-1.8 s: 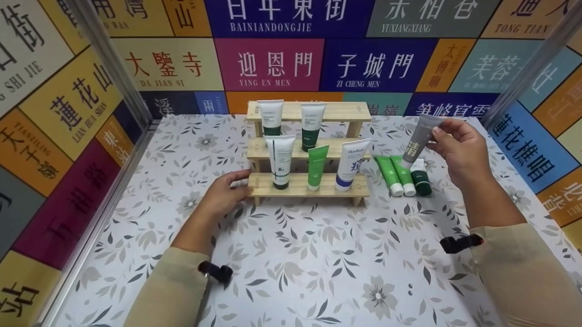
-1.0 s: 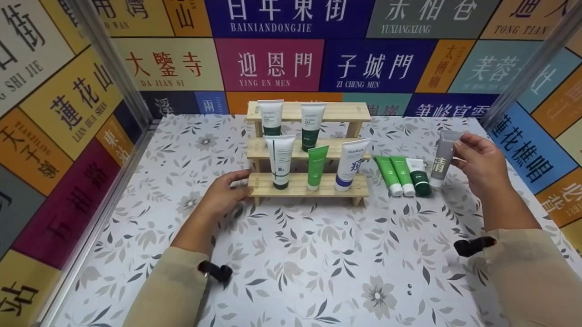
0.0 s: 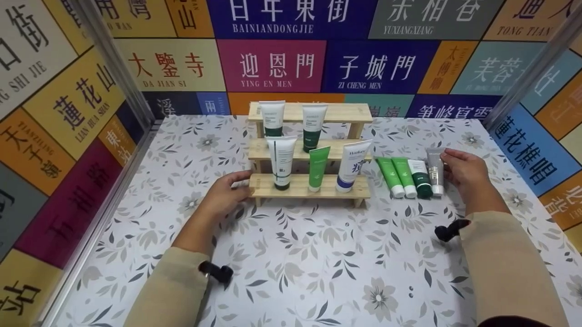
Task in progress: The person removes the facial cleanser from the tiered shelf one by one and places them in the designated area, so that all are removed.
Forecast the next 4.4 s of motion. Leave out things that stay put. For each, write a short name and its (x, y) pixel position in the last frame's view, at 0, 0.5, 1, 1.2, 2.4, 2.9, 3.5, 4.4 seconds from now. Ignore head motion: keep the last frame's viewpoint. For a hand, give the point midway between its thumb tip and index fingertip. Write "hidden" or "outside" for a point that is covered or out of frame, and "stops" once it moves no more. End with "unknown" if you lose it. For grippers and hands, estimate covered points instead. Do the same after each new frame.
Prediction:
right hand: (445, 147) (442, 154) (442, 156) (444, 156) (444, 150) (432, 135) (405, 121) (366, 99)

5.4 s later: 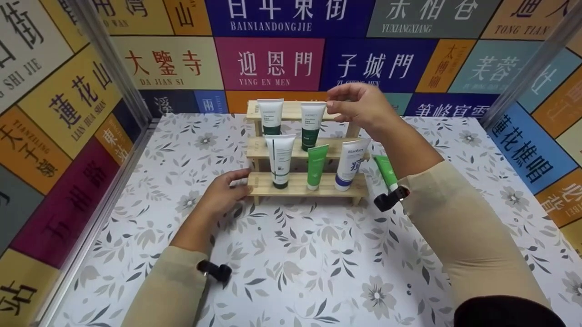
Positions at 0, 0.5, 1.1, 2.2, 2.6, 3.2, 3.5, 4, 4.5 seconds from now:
white and dark green tube: (311, 124) (311, 125) (337, 119) (419, 136) (441, 146) (458, 162) (461, 167) (454, 171) (450, 176)
right hand: (332, 97) (329, 106) (356, 96) (444, 112) (465, 121) (475, 136) (478, 141) (470, 146) (463, 150)

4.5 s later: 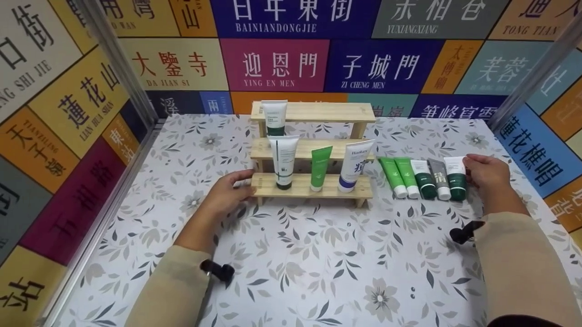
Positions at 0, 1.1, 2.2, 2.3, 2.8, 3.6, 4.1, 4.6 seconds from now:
right hand: (469, 152) (470, 162) (463, 145) (459, 142) (440, 133) (390, 106) (345, 94) (304, 95)

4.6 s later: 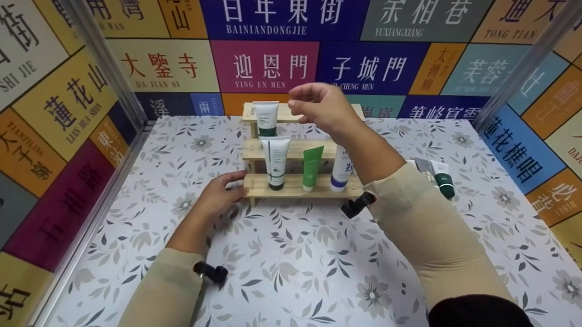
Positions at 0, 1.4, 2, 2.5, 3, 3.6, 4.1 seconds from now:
white and dark green tube: (266, 121) (299, 104) (359, 106) (388, 122) (400, 152) (411, 176) (406, 189)
right hand: (295, 96) (319, 82) (382, 83) (415, 99) (426, 126) (433, 149) (421, 163)

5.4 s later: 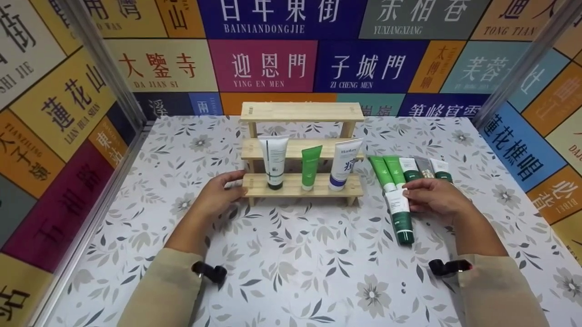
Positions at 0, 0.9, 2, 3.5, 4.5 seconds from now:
right hand: (407, 187) (409, 192) (405, 178) (359, 151) (367, 152)

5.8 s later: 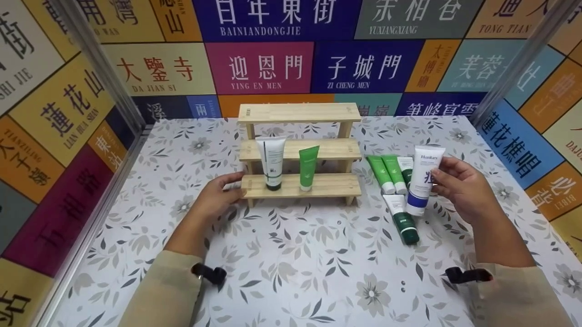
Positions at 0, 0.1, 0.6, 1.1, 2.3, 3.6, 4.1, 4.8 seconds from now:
white and blue tube: (423, 180) (426, 183) (430, 203) (429, 215) (427, 222) stops
right hand: (436, 162) (439, 165) (441, 183) (437, 194) (433, 203) (395, 172) (361, 162) (331, 157)

